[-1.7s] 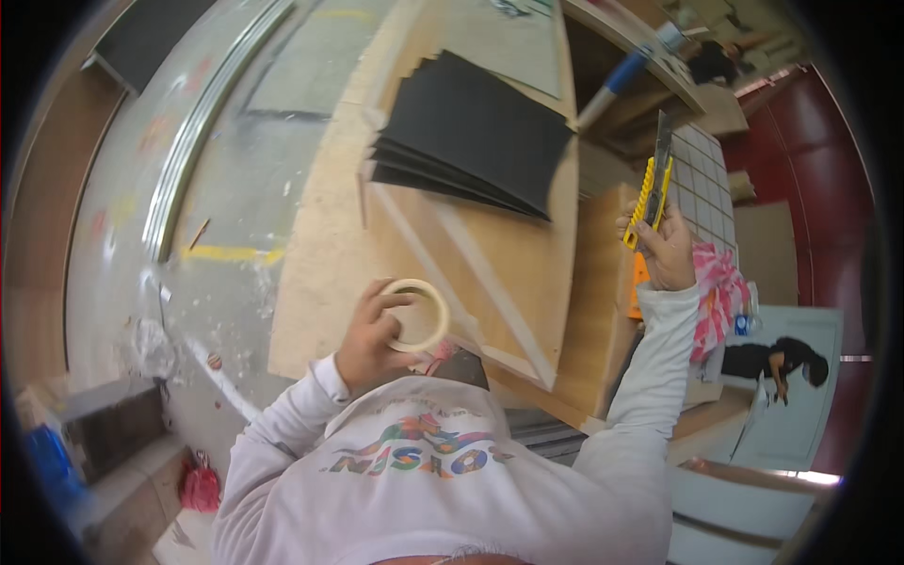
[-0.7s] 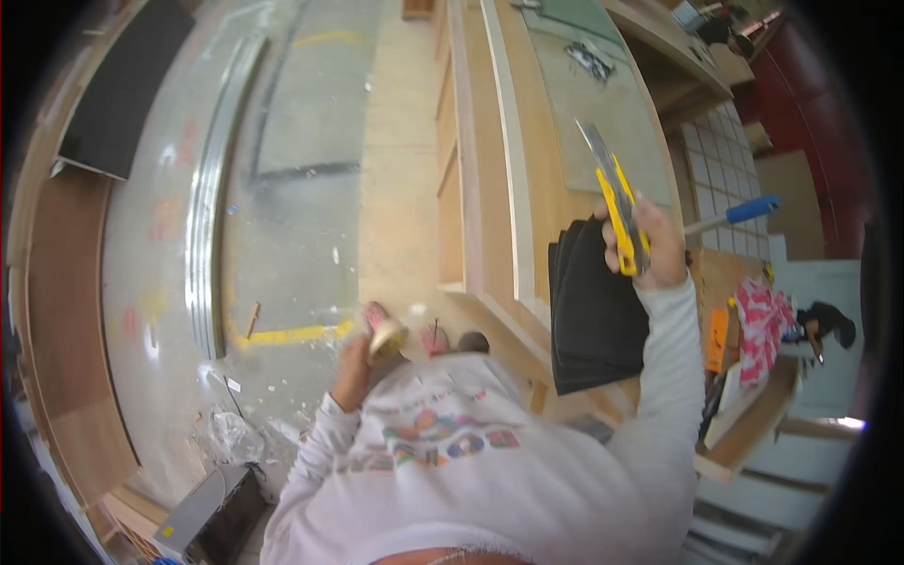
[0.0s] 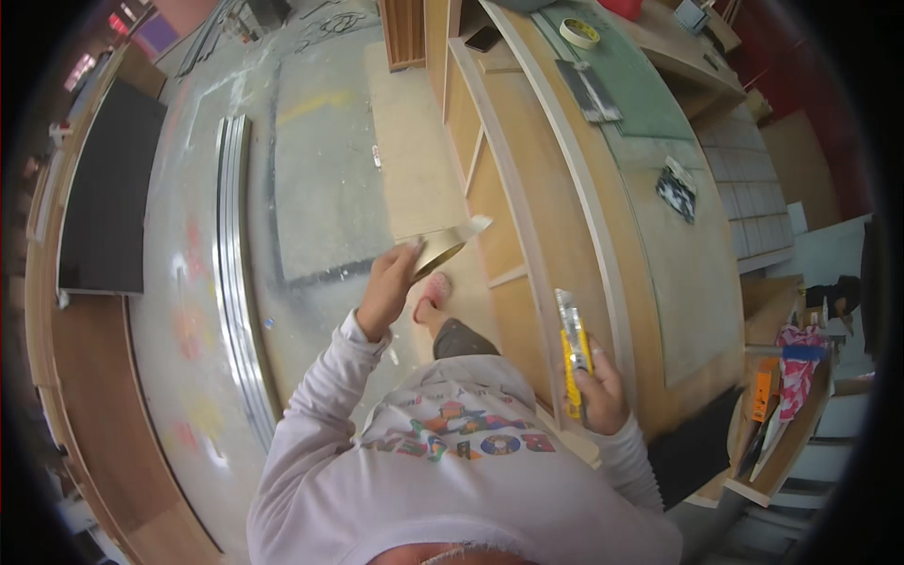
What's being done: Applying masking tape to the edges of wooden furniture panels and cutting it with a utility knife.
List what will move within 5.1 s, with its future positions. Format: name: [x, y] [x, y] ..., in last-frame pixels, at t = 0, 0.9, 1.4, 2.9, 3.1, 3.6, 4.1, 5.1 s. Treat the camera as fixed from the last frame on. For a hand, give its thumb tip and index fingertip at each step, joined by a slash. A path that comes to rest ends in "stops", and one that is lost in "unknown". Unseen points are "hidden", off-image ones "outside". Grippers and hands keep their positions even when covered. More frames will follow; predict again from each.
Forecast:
yellow utility knife: [573, 353] [433, 185] [411, 154] [454, 141] [454, 139] [454, 138] [453, 137] [416, 173]
roll of masking tape: [436, 250] [508, 95] hidden hidden hidden hidden hidden hidden
left hand: [408, 240]/[426, 249] [489, 116]/[505, 104] [394, 138]/[396, 141] [424, 126]/[430, 137] [422, 125]/[429, 136] [421, 124]/[429, 135] [422, 123]/[430, 135] [458, 130]/[460, 132]
right hand: [578, 368]/[575, 330] [420, 180]/[428, 185] [411, 144]/[418, 153] [458, 130]/[455, 134] [456, 129]/[454, 133] [458, 128]/[454, 130] [458, 127]/[455, 130] [419, 166]/[429, 167]

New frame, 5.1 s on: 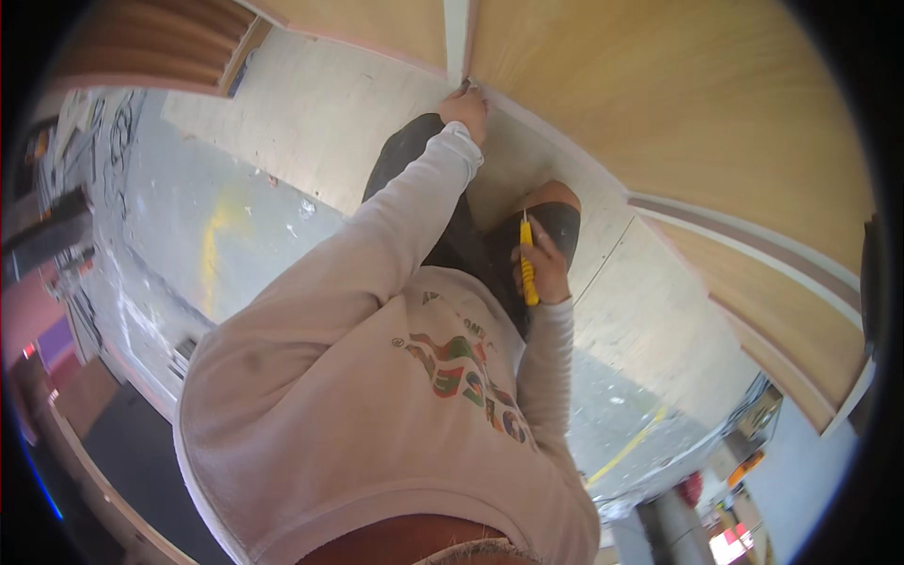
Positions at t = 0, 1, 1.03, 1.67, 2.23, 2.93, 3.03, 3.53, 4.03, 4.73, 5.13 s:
yellow utility knife: [527, 258] [555, 271] [556, 272] [529, 261] [523, 263] [521, 223] [516, 218] [500, 193] [494, 158] [501, 147] [506, 143]
left hand: [472, 83]/[476, 84] [467, 83]/[472, 90] [469, 83]/[473, 89] [481, 87]/[481, 92] [479, 89]/[480, 90] [479, 96]/[470, 85] stops
right hand: [524, 244]/[526, 216] [553, 267]/[555, 237] [552, 267]/[555, 237] [517, 257]/[523, 225] [512, 261]/[519, 230] [504, 225]/[520, 205] [500, 218]/[516, 201] [488, 177]/[506, 169] [493, 119]/[490, 117] [500, 108]/[494, 116] [502, 106]/[494, 113]

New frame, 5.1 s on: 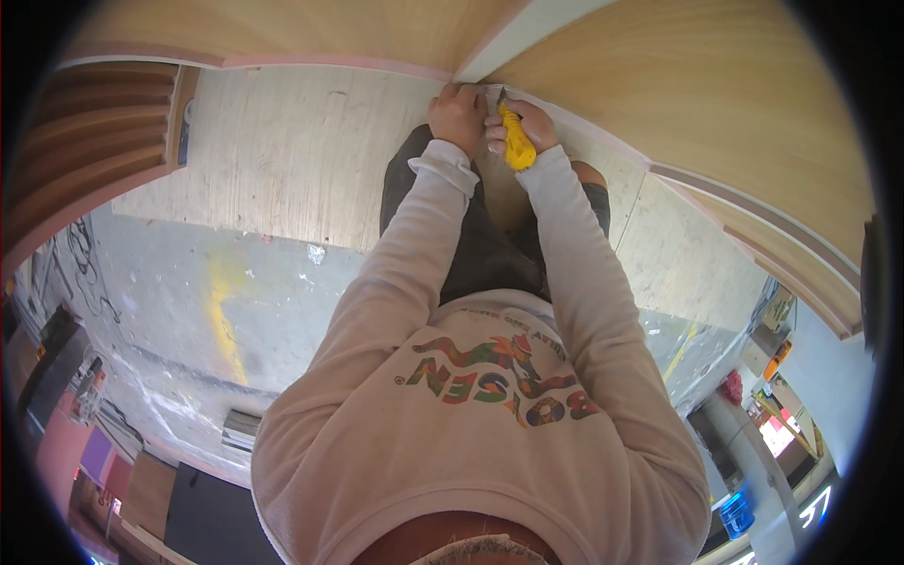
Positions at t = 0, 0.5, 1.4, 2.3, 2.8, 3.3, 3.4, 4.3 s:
yellow utility knife: [514, 134] [496, 180] hidden [515, 254] [515, 254] hidden hidden hidden
roll of masking tape: hidden hidden hidden [655, 353] [555, 305] [498, 294] [483, 299] [469, 333]
left hand: [481, 91]/[478, 87] [384, 100]/[376, 99] [368, 193]/[360, 195] [631, 324]/[686, 254] [561, 259]/[567, 233] [498, 283]/[494, 274] [490, 302]/[485, 294] [466, 314]/[472, 302]
right hand: [505, 97]/[497, 107] [488, 158]/[499, 143] [494, 96]/[492, 83] [706, 328]/[699, 301] [565, 244]/[552, 260] [516, 308]/[519, 255] [493, 325]/[497, 265] [477, 162]/[480, 151]

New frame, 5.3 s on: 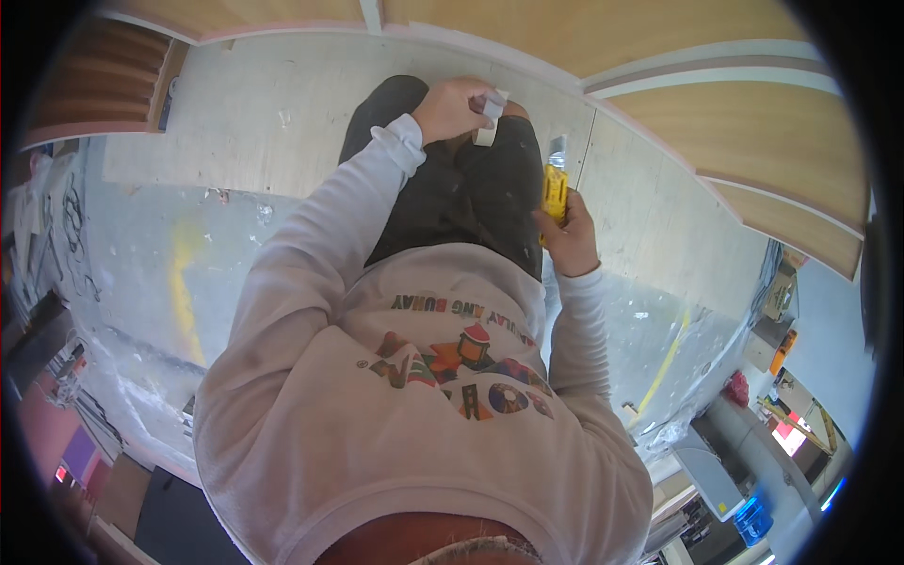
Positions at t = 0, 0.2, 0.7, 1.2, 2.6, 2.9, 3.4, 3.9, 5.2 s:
yellow utility knife: [555, 191] [524, 187] [506, 182] [506, 150] [519, 168] [519, 176] [519, 182] [502, 202] [512, 189]
roll of masking tape: [489, 121] [479, 116] [480, 141] [473, 142] [476, 142] [480, 134] [480, 134] [468, 142] [469, 132]
left hand: [487, 115]/[500, 96] [468, 114]/[483, 96] [487, 122]/[504, 98] [478, 115]/[496, 104] [482, 121]/[513, 97] [486, 91]/[512, 63] [379, 108]/[377, 109] [474, 131]/[477, 125] [460, 139]/[470, 139]
right hand: [536, 206]/[549, 188] [517, 207]/[536, 180] [506, 194]/[521, 167] [514, 164]/[519, 134] [521, 180]/[530, 153] [521, 188]/[531, 158] [524, 196]/[533, 168] [524, 217]/[522, 191] [522, 202]/[529, 176]

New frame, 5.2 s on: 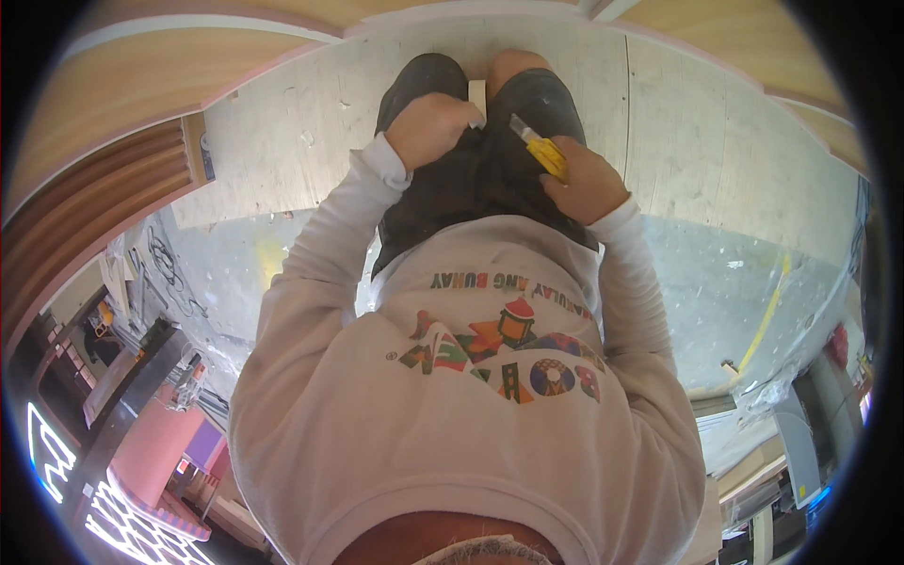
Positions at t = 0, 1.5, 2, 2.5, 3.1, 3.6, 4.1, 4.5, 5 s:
yellow utility knife: [542, 151] [550, 108] [536, 105] [507, 117] [505, 114] [519, 99] [607, 128] [618, 149] [618, 149]
roll of masking tape: [476, 103] [480, 117] [481, 104] [483, 109] [484, 110] [484, 109] [484, 109] [484, 97] [651, 111]
cut strip of masking tape: hidden hidden hidden hidden hidden [480, 65] [447, 67] [398, 104] [379, 98]
left hand: [466, 115]/[477, 112] [478, 103]/[486, 102] [474, 62]/[485, 55] [477, 55]/[487, 53] [481, 55]/[481, 57] [466, 39]/[471, 39] [429, 57]/[425, 43] [381, 102]/[343, 72] [365, 103]/[338, 84]
right hand: [549, 167]/[553, 135] [537, 127]/[555, 101] [525, 111]/[547, 94] [501, 121]/[519, 117] [499, 116]/[520, 118] [513, 108]/[531, 108] [599, 110]/[615, 109] [485, 91]/[503, 63] [638, 87]/[668, 78]

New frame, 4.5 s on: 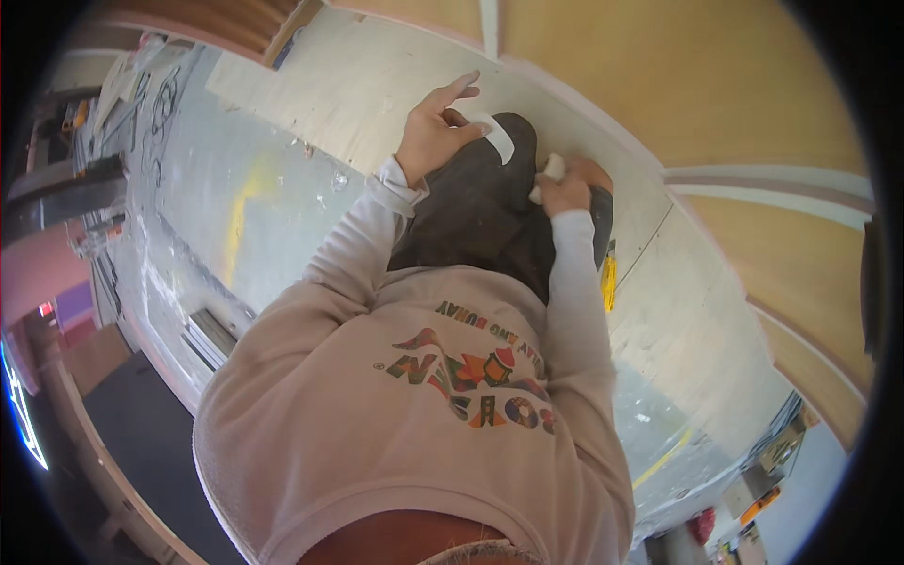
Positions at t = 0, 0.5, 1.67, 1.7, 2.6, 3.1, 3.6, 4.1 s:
roll of masking tape: [548, 178] [651, 263] [611, 234] [611, 234] hidden hidden hidden hidden
cut strip of masking tape: [496, 137] [483, 121] [601, 114] [598, 108] [526, 63] [523, 60] [525, 59] [541, 65]
left hand: [485, 126]/[479, 81] [473, 116]/[460, 86] [564, 77]/[558, 80] [559, 76]/[555, 78] [523, 77]/[523, 62] [522, 80]/[520, 56] stops
right hand: [546, 174]/[572, 163] [652, 241]/[676, 246] [604, 117]/[612, 122] [600, 109]/[608, 114] [530, 56]/[540, 55] [529, 55]/[539, 54] [525, 55]/[535, 61] [547, 71]/[558, 67]

